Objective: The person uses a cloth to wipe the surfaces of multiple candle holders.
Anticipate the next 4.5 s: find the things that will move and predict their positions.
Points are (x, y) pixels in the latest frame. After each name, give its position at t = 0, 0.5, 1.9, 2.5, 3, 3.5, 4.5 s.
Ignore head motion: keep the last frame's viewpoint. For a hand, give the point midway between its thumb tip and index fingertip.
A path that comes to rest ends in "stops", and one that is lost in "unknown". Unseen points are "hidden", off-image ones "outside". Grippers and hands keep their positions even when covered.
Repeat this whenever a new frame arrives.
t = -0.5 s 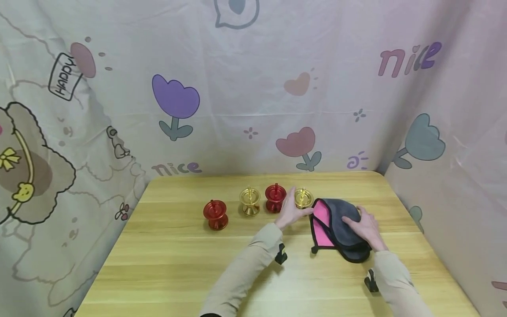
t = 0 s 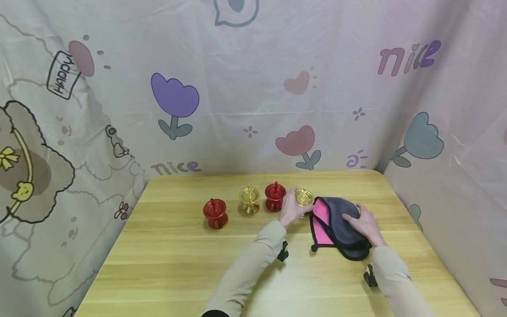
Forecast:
gold candle holder: (303, 200) (297, 209) (277, 232) (276, 230) (269, 227) (271, 231) (277, 240)
gray and pink cloth: (339, 226) (339, 226) hidden (302, 228) (302, 234) (295, 243) (301, 252)
left hand: (301, 198) (296, 201) (274, 221) (276, 222) (268, 221) (275, 226) (285, 238)

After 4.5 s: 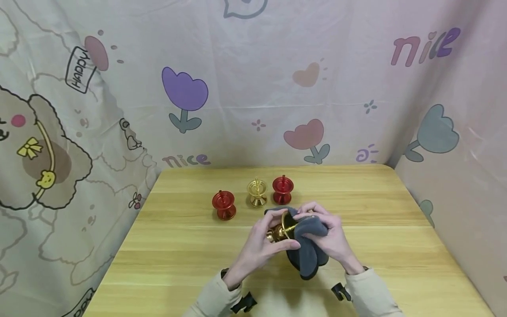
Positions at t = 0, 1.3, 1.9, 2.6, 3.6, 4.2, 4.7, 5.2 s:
gray and pink cloth: (307, 243) (306, 246) (307, 245) (296, 243) (307, 232) (302, 231) (300, 233) (296, 233)
left hand: (291, 229) (293, 234) (288, 230) (280, 223) (283, 236) (276, 235) (271, 236) (271, 236)
right hand: (293, 227) (290, 235) (294, 226) (286, 239) (299, 227) (295, 226) (290, 229) (288, 228)

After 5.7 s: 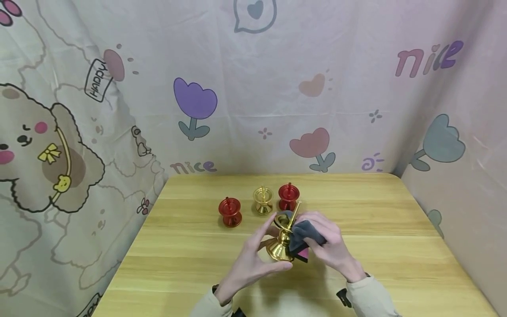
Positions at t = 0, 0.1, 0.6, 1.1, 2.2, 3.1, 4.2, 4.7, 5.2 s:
left hand: (280, 241) (278, 239) (276, 242) (276, 240) (279, 242) (280, 243) (280, 246) (278, 240) (271, 233)

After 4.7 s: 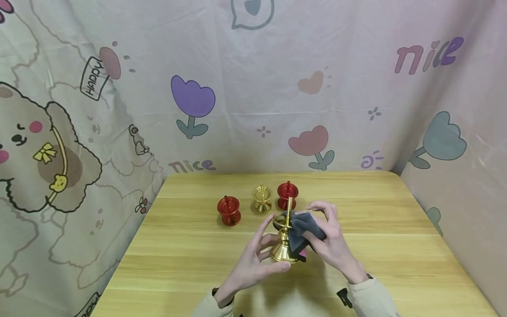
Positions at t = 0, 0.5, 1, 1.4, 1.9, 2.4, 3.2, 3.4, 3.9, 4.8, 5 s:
gold candle holder: (284, 237) (278, 229) (278, 229) (283, 231) stops
right hand: (296, 228) (301, 230) (291, 242) (294, 237) stops

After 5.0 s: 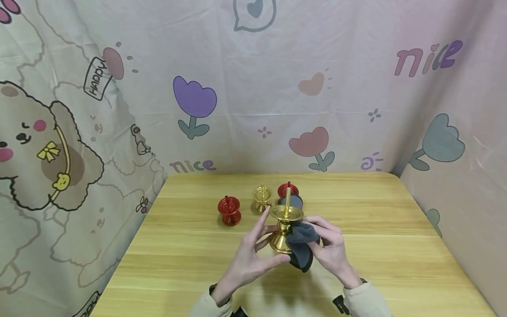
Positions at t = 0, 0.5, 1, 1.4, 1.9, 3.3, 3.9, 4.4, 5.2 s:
gold candle holder: (284, 227) (283, 227) (281, 227) (285, 226) (282, 229) (282, 227) (278, 221) stops
right hand: (296, 233) (295, 234) (292, 236) (295, 233) (294, 237) (294, 237) (287, 244) (294, 235) (291, 234)

